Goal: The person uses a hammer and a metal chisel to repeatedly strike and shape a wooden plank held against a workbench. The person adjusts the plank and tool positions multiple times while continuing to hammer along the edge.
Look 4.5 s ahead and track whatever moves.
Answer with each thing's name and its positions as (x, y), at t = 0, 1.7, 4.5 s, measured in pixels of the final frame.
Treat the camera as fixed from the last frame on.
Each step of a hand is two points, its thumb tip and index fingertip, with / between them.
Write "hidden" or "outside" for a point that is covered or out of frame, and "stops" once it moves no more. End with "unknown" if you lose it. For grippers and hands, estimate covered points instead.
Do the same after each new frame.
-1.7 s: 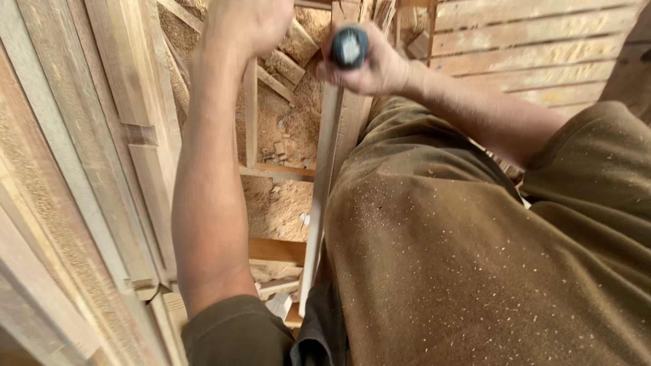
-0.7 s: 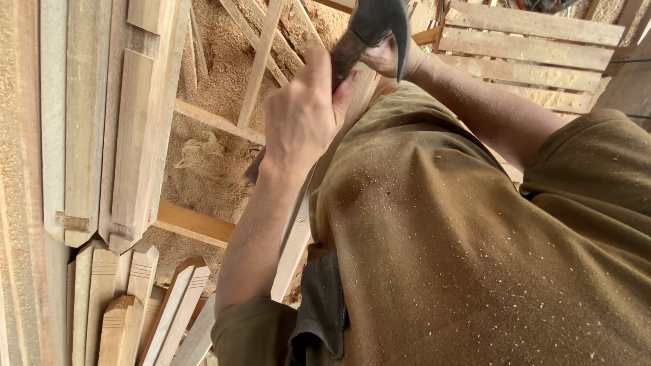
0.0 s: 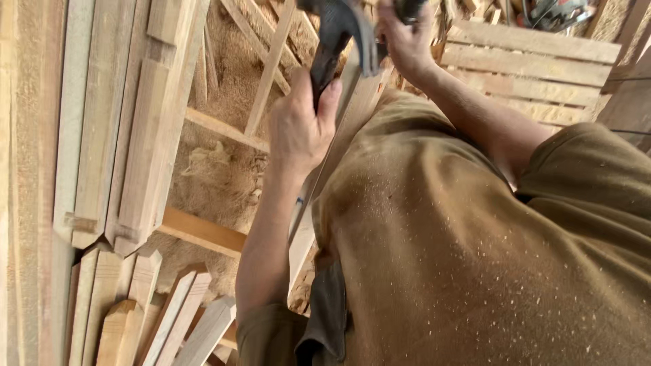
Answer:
claw hammer with dark wooden handle: (321, 76) (316, 94) (312, 144)
metal chisel with black handle: (399, 20) hidden (410, 4)
long notched wooden plank: (321, 178) (321, 178) (321, 158)
left hand: (331, 88)/(323, 91) (325, 98)/(322, 104) (335, 159)/(326, 143)

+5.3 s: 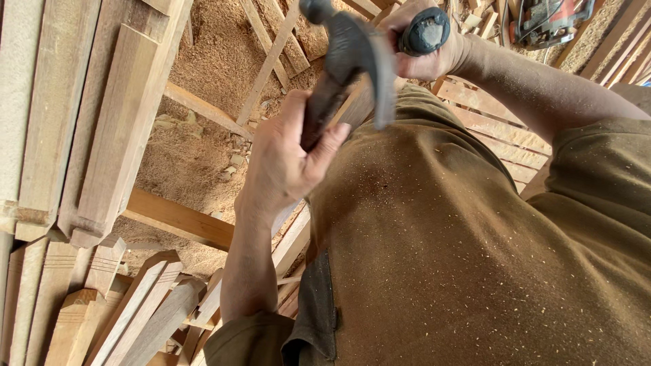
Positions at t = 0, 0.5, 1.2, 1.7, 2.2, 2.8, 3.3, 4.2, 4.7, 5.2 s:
claw hammer with dark wooden handle: (320, 112) (378, 86) (385, 70) (431, 96) (364, 66) (394, 83) (423, 101) (407, 79) (388, 92) (344, 65)
metal chisel with black handle: (419, 37) (426, 43) (437, 53) (433, 52) (467, 24) (432, 66) (427, 58) (416, 58) (411, 58) (396, 64)
left hand: (340, 130)/(323, 121) (394, 113)/(366, 97) (400, 89)/(367, 80) (425, 105)/(393, 86) (370, 88)/(355, 78) (403, 94)/(375, 82) (415, 111)/(388, 90) (403, 111)/(376, 91) (397, 105)/(375, 84) (355, 87)/(335, 82)
right hand: (391, 63)/(395, 59) (410, 63)/(400, 47) (405, 71)/(404, 68) (411, 81)/(411, 69) (421, 48)/(420, 49) (394, 76)/(400, 74) (405, 83)/(412, 76) (411, 78)/(406, 64) (407, 85)/(396, 63) (404, 48)/(399, 32)

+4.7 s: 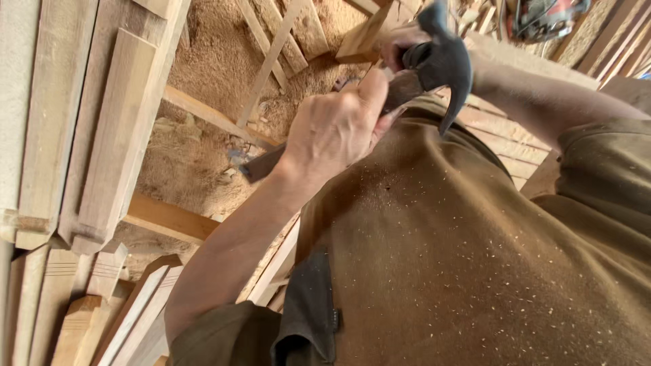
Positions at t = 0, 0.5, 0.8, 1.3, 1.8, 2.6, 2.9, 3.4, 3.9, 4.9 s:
claw hammer with dark wooden handle: (395, 94) (349, 67) (376, 89) (362, 121) (350, 82) (283, 123) (287, 124) (299, 120) (302, 118) (394, 68)
metal chisel with black handle: (415, 57) (399, 63) (391, 67) (379, 71) (399, 52) outside outside outside outside (442, 8)
long notched wooden plank: (295, 207) (295, 207) (295, 207) (295, 207) (295, 207) (337, 122) (338, 128) (348, 133) (334, 201) (334, 201)
left hand: (405, 107)/(380, 85) (361, 90)/(339, 84) (386, 111)/(359, 105) (378, 129)/(350, 118) (354, 100)/(326, 87) (309, 135)/(295, 125) (312, 137)/(297, 126) (326, 135)/(299, 131) (320, 123)/(306, 126) (410, 93)/(378, 77)
right hand: (412, 85)/(399, 62) (408, 46)/(401, 30) (394, 77)/(379, 52) (378, 102)/(358, 70) (388, 82)/(365, 54) outside outside outside outside/(444, 1) (406, 12)/(410, 2)

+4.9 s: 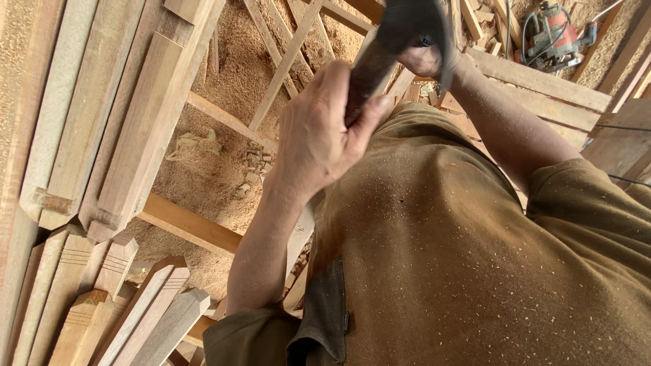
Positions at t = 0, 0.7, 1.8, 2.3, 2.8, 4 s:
claw hammer with dark wooden handle: (366, 79) (378, 58) (391, 53) (369, 75) (303, 101) (319, 203)
metal chisel with black handle: (422, 41) hidden hidden (402, 57) (357, 108) (371, 105)
left hand: (379, 99)/(355, 88) (398, 57)/(380, 28) (406, 64)/(380, 44) (388, 92)/(355, 86) (322, 107)/(314, 112) (328, 194)/(316, 182)
right hand: (391, 45)/(394, 37) (383, 39)/(386, 29) (395, 54)/(393, 21) (377, 78)/(374, 53) (350, 132)/(337, 111) (356, 129)/(358, 116)

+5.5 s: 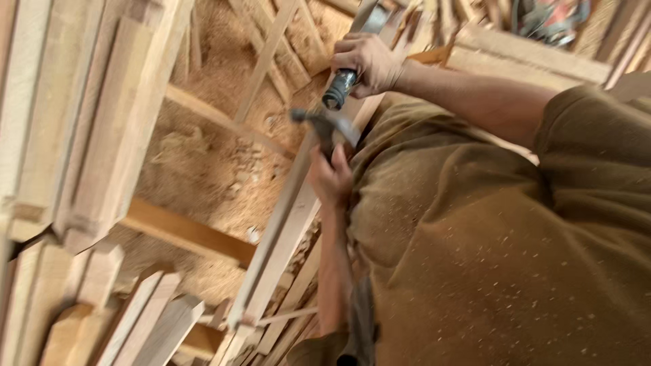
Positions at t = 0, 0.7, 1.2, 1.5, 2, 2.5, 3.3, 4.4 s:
claw hammer with dark wooden handle: (327, 142) (314, 149) (302, 186) (294, 196) (289, 181) (282, 192) (294, 221) (205, 149)
metal chisel with black handle: (352, 61) (386, 30) (407, 10) (400, 12) outside outside outside outside
long notched wooden plank: (307, 173) (307, 173) (307, 173) (314, 153) (276, 181) (268, 221) (288, 182) (195, 52)
left hand: (338, 151)/(334, 150) (320, 148)/(316, 144) (312, 182)/(308, 179) (308, 192)/(300, 193) (303, 178)/(286, 185) (305, 194)/(277, 197) (307, 222)/(282, 215) (221, 153)/(202, 154)

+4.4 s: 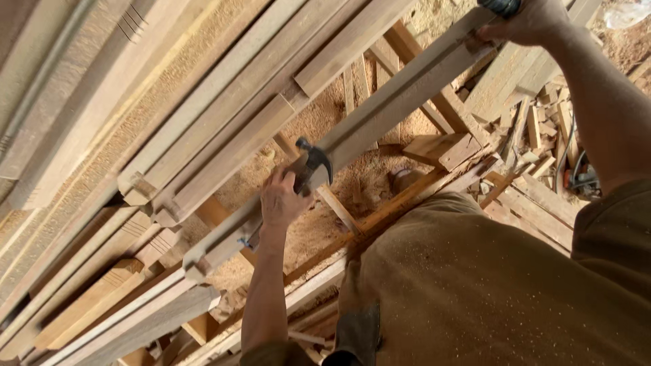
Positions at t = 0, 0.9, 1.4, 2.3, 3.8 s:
claw hammer with dark wooden handle: (300, 183) (310, 172) (318, 170) (320, 173) (208, 252)
metal chisel with black handle: (503, 6) hidden hidden (462, 9) (206, 26)
long notched wooden plank: (346, 140) (329, 137) (314, 135) (275, 132) (275, 132)
left hand: (310, 191)/(296, 185) (311, 178)/(299, 171) (325, 169)/(317, 167) (328, 178)/(318, 176) (216, 246)/(221, 255)

